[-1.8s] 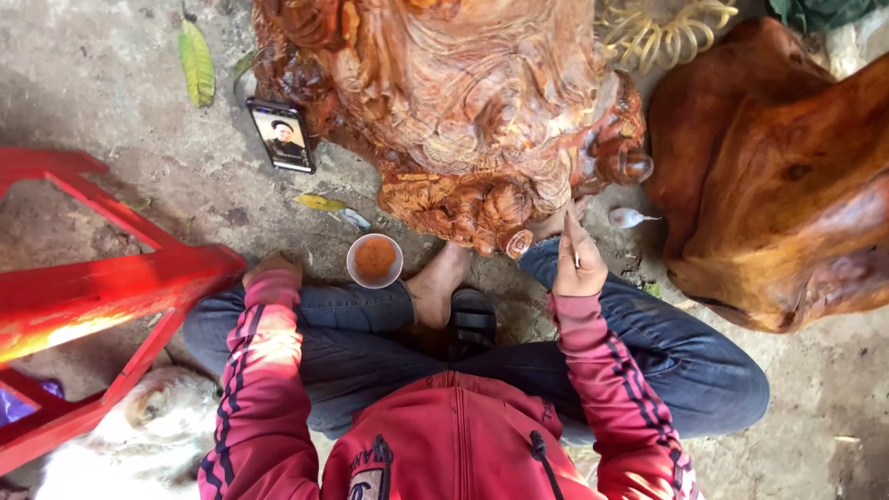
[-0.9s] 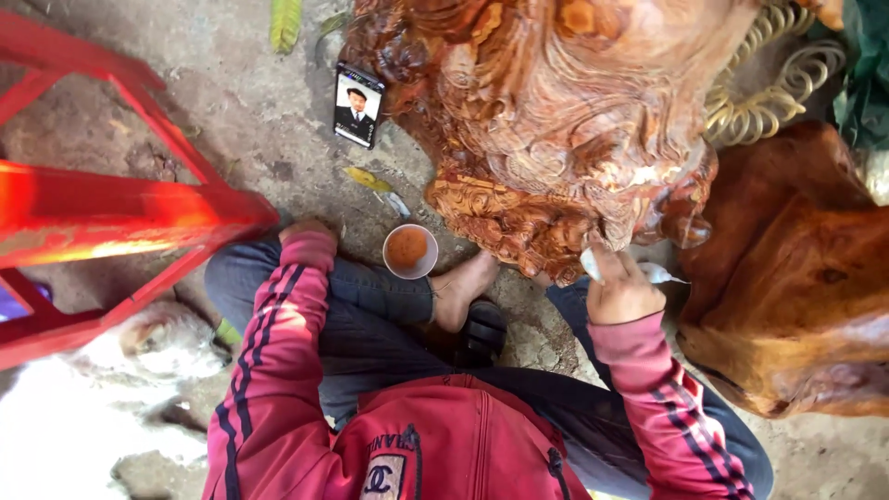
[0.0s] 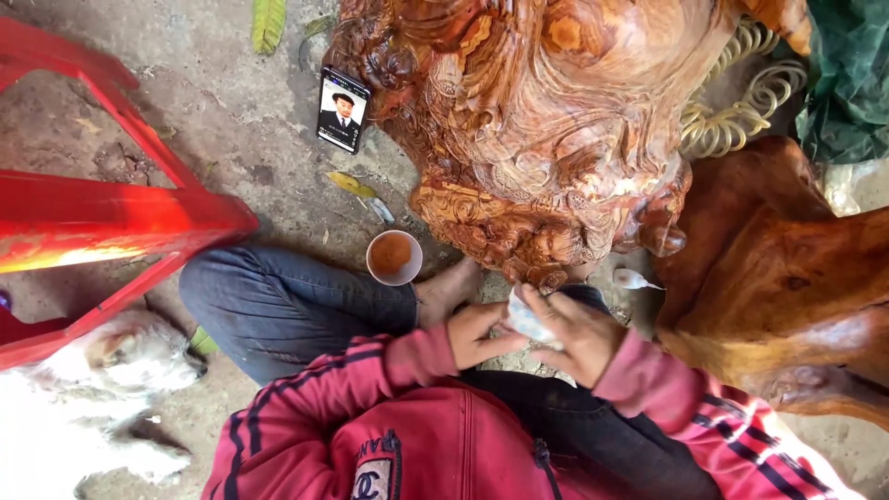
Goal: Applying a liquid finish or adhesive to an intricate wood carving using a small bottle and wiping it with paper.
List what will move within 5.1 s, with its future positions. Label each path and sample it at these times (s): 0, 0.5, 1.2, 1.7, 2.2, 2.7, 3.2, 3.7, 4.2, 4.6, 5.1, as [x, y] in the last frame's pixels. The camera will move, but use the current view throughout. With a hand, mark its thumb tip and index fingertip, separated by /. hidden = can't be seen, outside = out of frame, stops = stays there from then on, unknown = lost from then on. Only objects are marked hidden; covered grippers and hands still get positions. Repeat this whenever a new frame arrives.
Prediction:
folded piece of paper: [528, 317] [503, 257] hidden hidden hidden hidden hidden hidden hidden hidden hidden
left hand: [524, 344]/[526, 326] [524, 255]/[529, 245] [575, 239]/[579, 241] [564, 252]/[565, 250] [566, 247]/[567, 243] [573, 228]/[581, 222] [576, 233]/[581, 224] [563, 243]/[563, 235] [583, 235]/[580, 232] [537, 241]/[533, 240] [570, 240]/[572, 237]
right hand: [536, 353]/[523, 285] [552, 346]/[529, 294] [559, 347]/[530, 303] [557, 348]/[529, 308] [556, 348]/[528, 310] [560, 347]/[532, 314] [566, 346]/[540, 310] stops

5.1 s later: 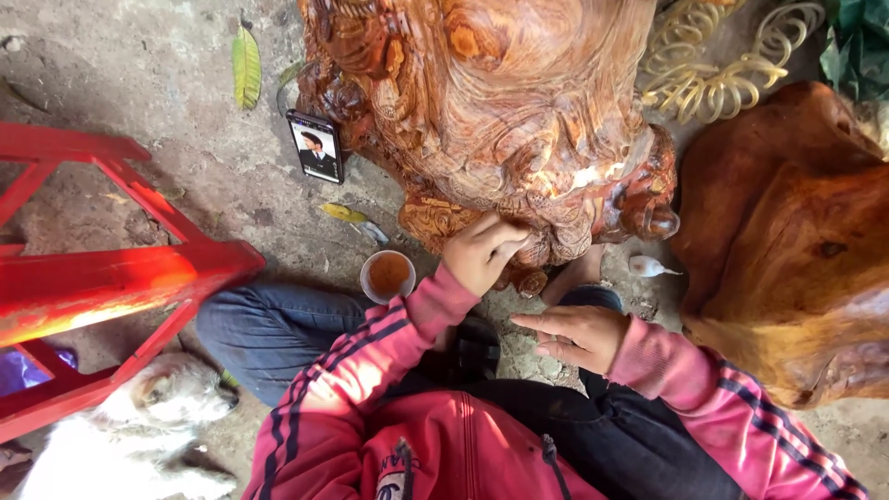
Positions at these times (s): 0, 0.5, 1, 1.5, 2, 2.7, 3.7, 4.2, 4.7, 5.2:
folded piece of paper: hidden hidden hidden hidden hidden hidden hidden [360, 289] [388, 291] [392, 290]
plastic cup of orange powder: [388, 276] [388, 276] [388, 276] [388, 276] [388, 276] [388, 276] [388, 276] [388, 276] [391, 261] [393, 257]
left hand: [523, 240]/[527, 236] [509, 254]/[516, 246] [533, 227]/[538, 224] [539, 236]/[546, 231] [529, 241]/[531, 247] [535, 239]/[534, 246] [533, 238]/[527, 246] [350, 265]/[349, 260] [380, 266]/[373, 258] [388, 265]/[379, 251]
right hand: [541, 348]/[512, 311] [540, 342]/[509, 308] [539, 346]/[511, 312] [542, 339]/[512, 305] [544, 348]/[517, 312] [549, 349]/[522, 312] [547, 347]/[517, 316] [522, 354]/[502, 336] [412, 265]/[407, 260] [405, 255]/[412, 255]

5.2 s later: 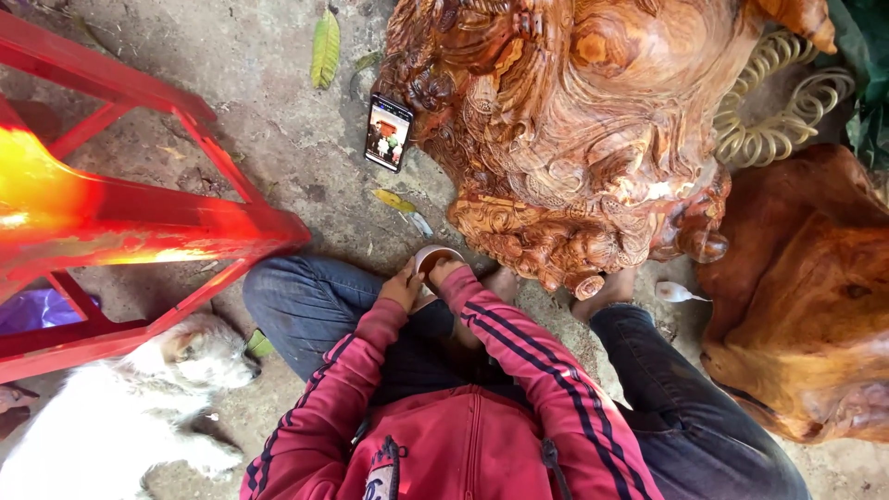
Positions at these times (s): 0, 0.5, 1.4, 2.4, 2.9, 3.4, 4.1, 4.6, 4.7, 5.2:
plastic cup of orange powder: [438, 265] [436, 269] [443, 270] [413, 273] [431, 284] stops
left hand: [424, 273]/[414, 258] [421, 276]/[413, 263] [424, 283]/[418, 271] [396, 288]/[392, 281] [409, 293]/[401, 287] [410, 296]/[402, 290] [413, 296]/[403, 290] [412, 298]/[402, 293] [412, 298]/[402, 293] [405, 293]/[397, 287]
right hand: [435, 266]/[442, 267] [429, 267]/[435, 271] [450, 293]/[455, 286] [425, 284]/[419, 285] [602, 279]/[600, 278] [607, 275]/[602, 273] [613, 294]/[598, 267] [628, 278]/[609, 253] [620, 282]/[601, 261] [629, 338]/[611, 329]

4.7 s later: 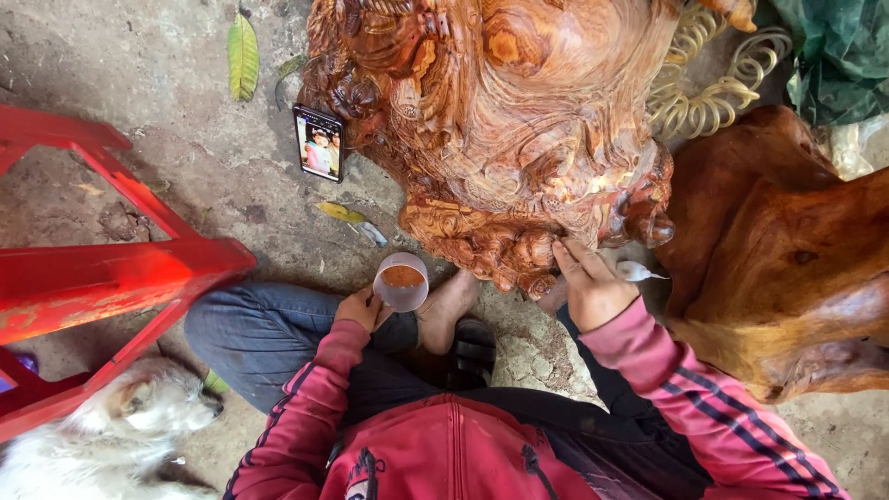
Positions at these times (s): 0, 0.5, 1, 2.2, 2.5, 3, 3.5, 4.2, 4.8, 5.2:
plastic cup of orange powder: [401, 282] [398, 279] [420, 274] stops
small white glue bottle: [633, 271] [633, 271] [633, 271] [732, 306] [724, 307] [688, 307] [675, 300] [702, 288] [682, 276] [681, 275]
left hand: [383, 295]/[373, 291] [376, 291]/[367, 286] [321, 274]/[330, 267] [316, 267]/[333, 264] [317, 267]/[331, 261] [320, 268]/[332, 265] stops
right hand: [576, 261]/[555, 242] [596, 310]/[578, 304] [608, 242]/[575, 247] [703, 306]/[700, 285] [668, 296]/[668, 281] [646, 285]/[638, 278] [644, 278]/[635, 272] [658, 273]/[669, 257] [648, 265]/[656, 261] [647, 265]/[658, 262]

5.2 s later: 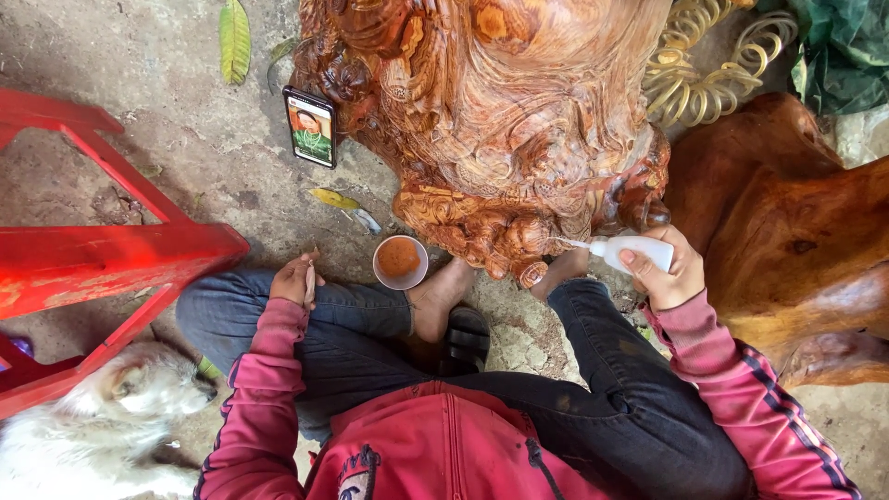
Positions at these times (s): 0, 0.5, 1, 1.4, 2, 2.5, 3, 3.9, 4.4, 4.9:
small white glue bottle: [635, 254] [649, 237] [646, 245] [637, 247] [636, 244] [641, 237] [646, 230] [644, 230] [652, 239] [641, 238]
right hand: [626, 251]/[637, 247] [652, 251]/[658, 235] [646, 251]/[651, 228] [638, 245]/[634, 224] [638, 242]/[635, 221] [639, 241]/[642, 210] [661, 233]/[641, 219] [670, 229]/[652, 210] [655, 233]/[656, 237] [630, 230]/[644, 239]

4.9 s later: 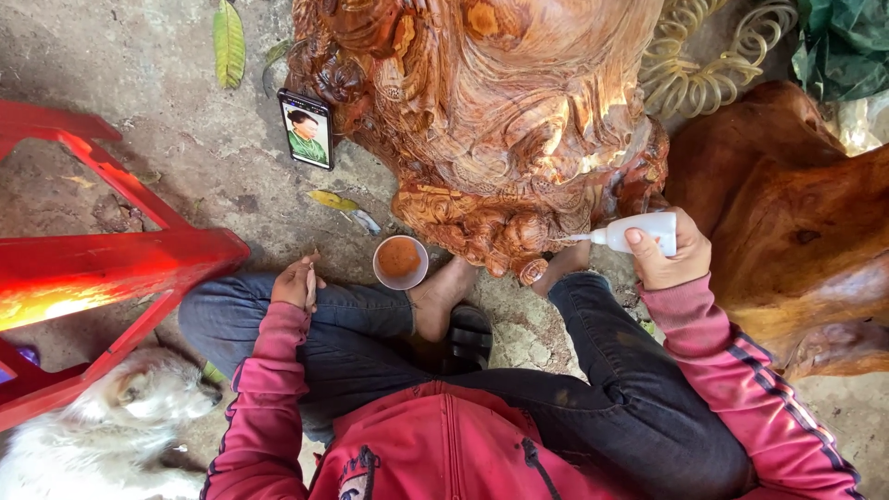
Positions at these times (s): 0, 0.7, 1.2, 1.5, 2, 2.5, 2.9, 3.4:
folded piece of paper: [311, 287] [311, 290] [310, 287] [312, 287] [409, 284] [483, 308] [486, 317] [489, 314]
small white glue bottle: [639, 235] [633, 232] [631, 230] [639, 230] [631, 241] [615, 267] [606, 269] [594, 267]
left hand: [304, 261]/[316, 258] [305, 262]/[318, 259] [303, 262]/[316, 258] [303, 263]/[316, 257] [409, 267]/[419, 255] [494, 269]/[508, 248] [496, 273]/[511, 262] [491, 267]/[493, 269]
right hand: [628, 227]/[642, 235] [615, 228]/[635, 231] [615, 229]/[636, 232] [619, 226]/[636, 231] [629, 254]/[631, 228] [603, 287]/[611, 249] [595, 294]/[605, 254] [582, 292]/[592, 253]

